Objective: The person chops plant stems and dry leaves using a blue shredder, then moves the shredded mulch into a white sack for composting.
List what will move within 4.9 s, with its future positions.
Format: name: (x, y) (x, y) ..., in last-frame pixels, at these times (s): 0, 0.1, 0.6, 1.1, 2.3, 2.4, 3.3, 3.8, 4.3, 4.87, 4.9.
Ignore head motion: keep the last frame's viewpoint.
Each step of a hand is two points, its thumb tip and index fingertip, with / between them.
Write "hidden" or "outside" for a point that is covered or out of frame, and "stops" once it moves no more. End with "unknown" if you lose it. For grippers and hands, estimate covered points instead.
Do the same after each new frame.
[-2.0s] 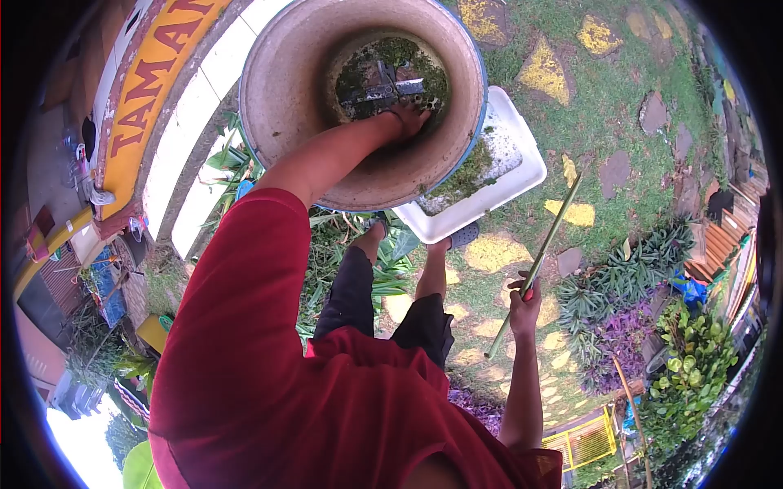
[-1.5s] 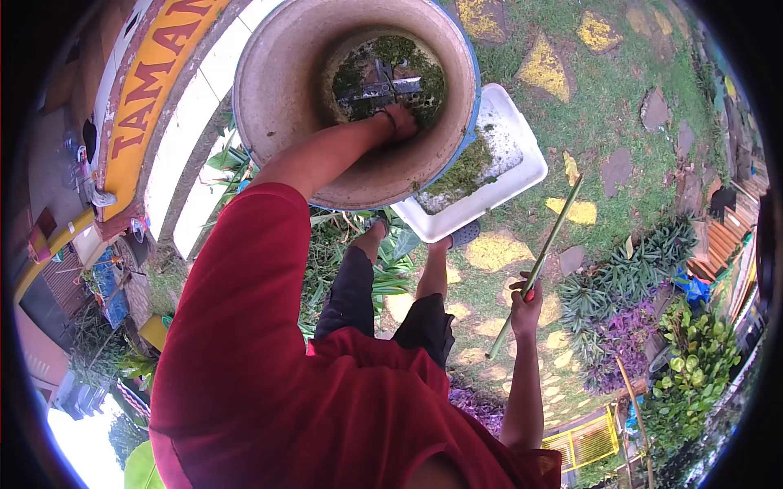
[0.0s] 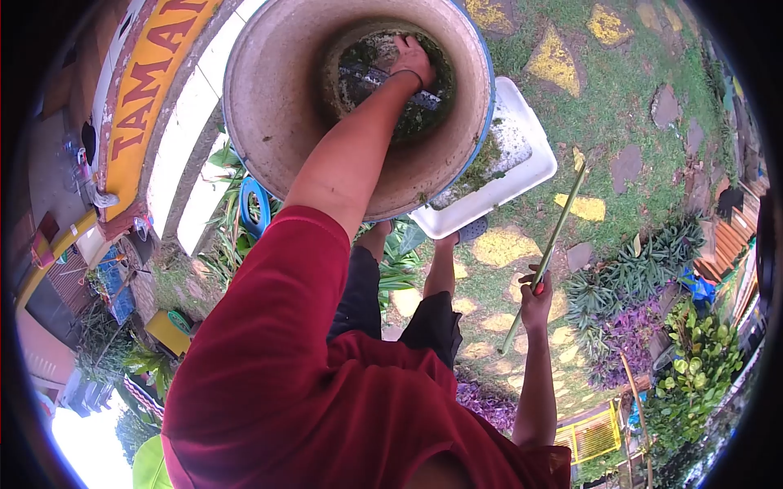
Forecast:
long green plant stalk: (547, 257) (547, 256) (551, 250) (545, 249) (575, 269) (576, 272) (562, 271) (546, 274) (554, 268) (549, 262) (550, 262)
red-handled shears: (538, 287) (538, 288) (543, 283) (537, 281) (563, 300) (563, 302) (552, 300) (533, 304) (544, 296) stops
clump of shredded green mulch: (431, 64) (434, 65) (437, 85) (433, 72) (500, 257) (496, 243) (466, 171) stops
left hand: (431, 69)/(406, 40) (430, 72)/(412, 42) (440, 94)/(431, 52) (440, 90)/(440, 77) (492, 287)/(492, 247) (485, 265)/(484, 229) (384, 105)/(364, 87) (403, 79)/(380, 77) (400, 140)/(401, 130) (400, 111)/(422, 89) (403, 110)/(426, 90)
right hand: (526, 289)/(531, 268) (526, 289)/(531, 269) (531, 283)/(534, 262) (524, 283)/(529, 261) (549, 298)/(556, 278) (549, 302)/(556, 282) (537, 301)/(544, 281) (520, 304)/(527, 285) (530, 296)/(537, 276) stops

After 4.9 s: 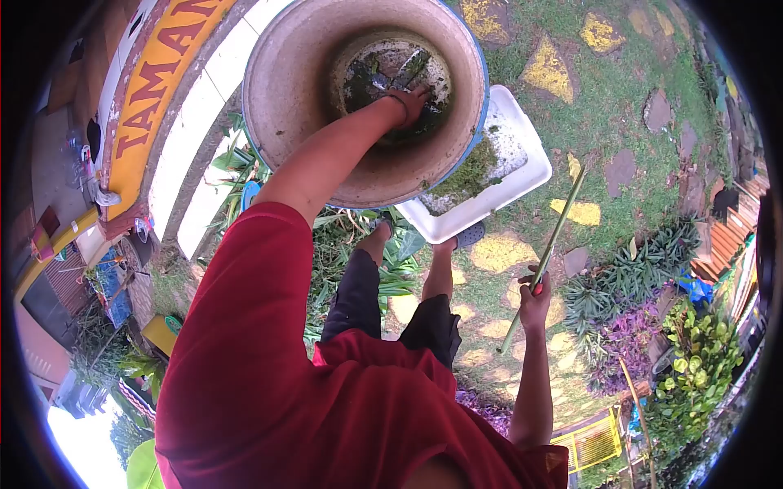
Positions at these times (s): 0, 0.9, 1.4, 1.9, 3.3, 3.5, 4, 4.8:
long green plant stalk: (546, 257) (577, 252) (323, 64) (140, 181) (183, 226) (201, 293) (416, 126) (505, 113)
red-handled shears: (538, 287) (555, 290) (385, 177) (130, 206) (153, 174) (176, 203) (136, 64) (195, 75)
left hand: (405, 114)/(426, 95) (388, 105)/(421, 85) (249, 343)/(345, 160) (156, 256)/(227, 235) (164, 218)/(183, 204) (182, 242)/(218, 236) (144, 104)/(165, 107) (203, 91)/(220, 95)
right hand: (525, 289)/(531, 269) (536, 283)/(545, 263) (319, 228)/(299, 146) (159, 261)/(132, 207) (182, 334)/(95, 300) (238, 298)/(195, 264) (407, 142)/(406, 117) (414, 128)/(421, 125)

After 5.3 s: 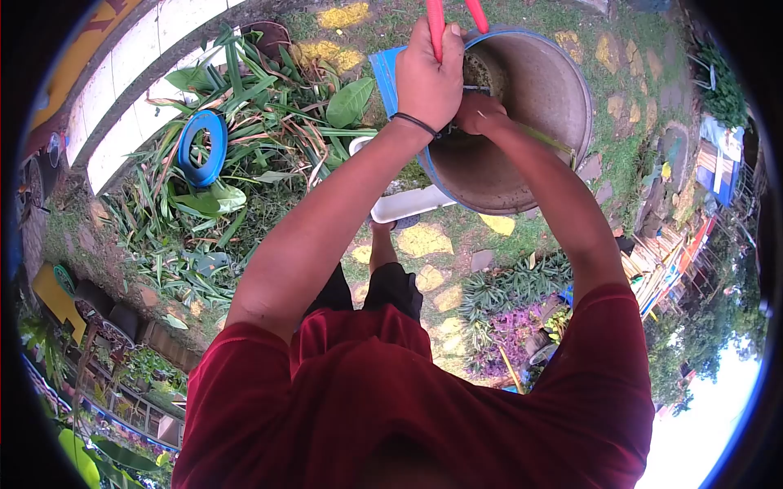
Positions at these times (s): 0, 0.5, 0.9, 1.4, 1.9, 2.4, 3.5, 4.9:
long green plant stalk: (541, 138) (541, 149) (537, 149) (546, 135) (553, 143) (515, 132) (532, 142) hidden
red-handled shears: (453, 15) (452, 22) (450, 25) (442, 37) (440, 45) hidden (441, 65) (444, 61)
right hand: (462, 114)/(462, 110) (466, 133)/(464, 131) (477, 129)/(478, 125) (477, 130)/(476, 125) (481, 132)/(478, 129) (431, 103)/(431, 100) (458, 137)/(456, 132) (479, 137)/(479, 134)

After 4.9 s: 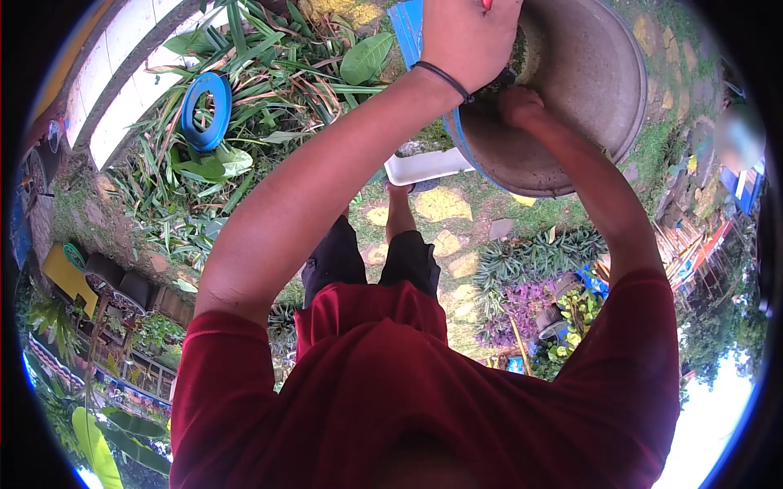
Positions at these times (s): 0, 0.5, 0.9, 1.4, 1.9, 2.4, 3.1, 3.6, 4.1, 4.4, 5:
long green plant stalk: hidden (584, 103) (593, 95) (583, 110) (573, 125) (569, 112) (580, 123) (575, 124) (593, 123) (604, 123) hidden
right hand: (513, 103)/(512, 99) (505, 88)/(503, 83) (519, 90)/(518, 85) (508, 94)/(506, 88) (480, 93)/(478, 86) (500, 97)/(498, 89) (482, 98)/(478, 92) (485, 81)/(483, 77) (472, 88)/(470, 81) (526, 89)/(523, 87) (522, 96)/(520, 89)

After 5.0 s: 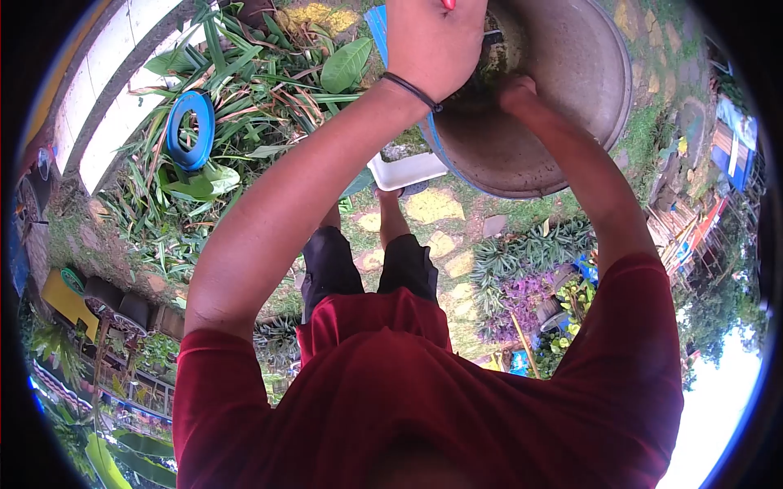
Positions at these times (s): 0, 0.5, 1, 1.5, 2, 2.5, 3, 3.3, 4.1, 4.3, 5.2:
long green plant stalk: hidden hidden hidden (563, 207) (585, 206) (588, 164) (587, 103) (578, 101) (591, 119) (577, 114) (575, 220)
red-handled shears: (449, 4) (449, 1) outside outside (454, 2) outside outside outside (461, 10) (456, 4) hidden
right hand: (504, 93)/(502, 86) (486, 36)/(487, 28) (488, 33)/(491, 25) (482, 35)/(483, 25) (498, 49)/(497, 38) (511, 48)/(511, 38) (495, 51)/(495, 45) (508, 80)/(513, 79) (491, 77)/(492, 75) (509, 85)/(510, 82) (500, 59)/(505, 58)

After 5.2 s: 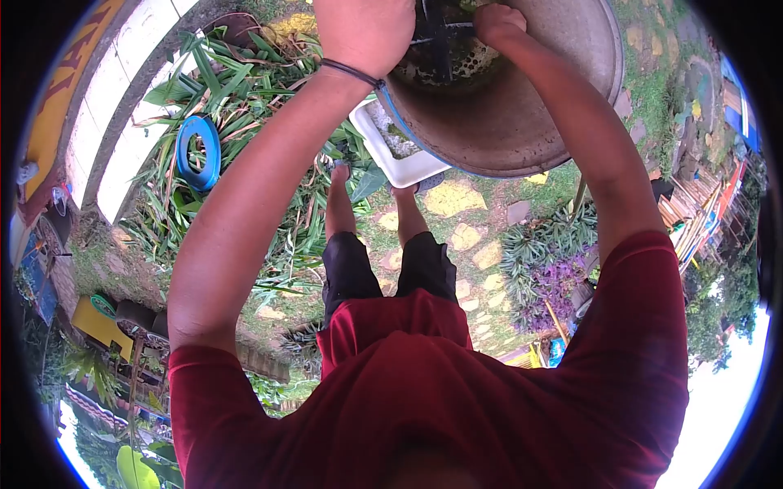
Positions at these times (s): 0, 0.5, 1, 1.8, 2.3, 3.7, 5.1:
long green plant stalk: (580, 193) (544, 88) (572, 61) (573, 179) hidden (457, 33) (457, 33)
right hand: (483, 35)/(489, 33) (442, 73)/(437, 68) (497, 38)/(499, 35) (494, 23)/(496, 18) (424, 22)/(421, 18) (446, 72)/(429, 66) (417, 83)/(419, 73)

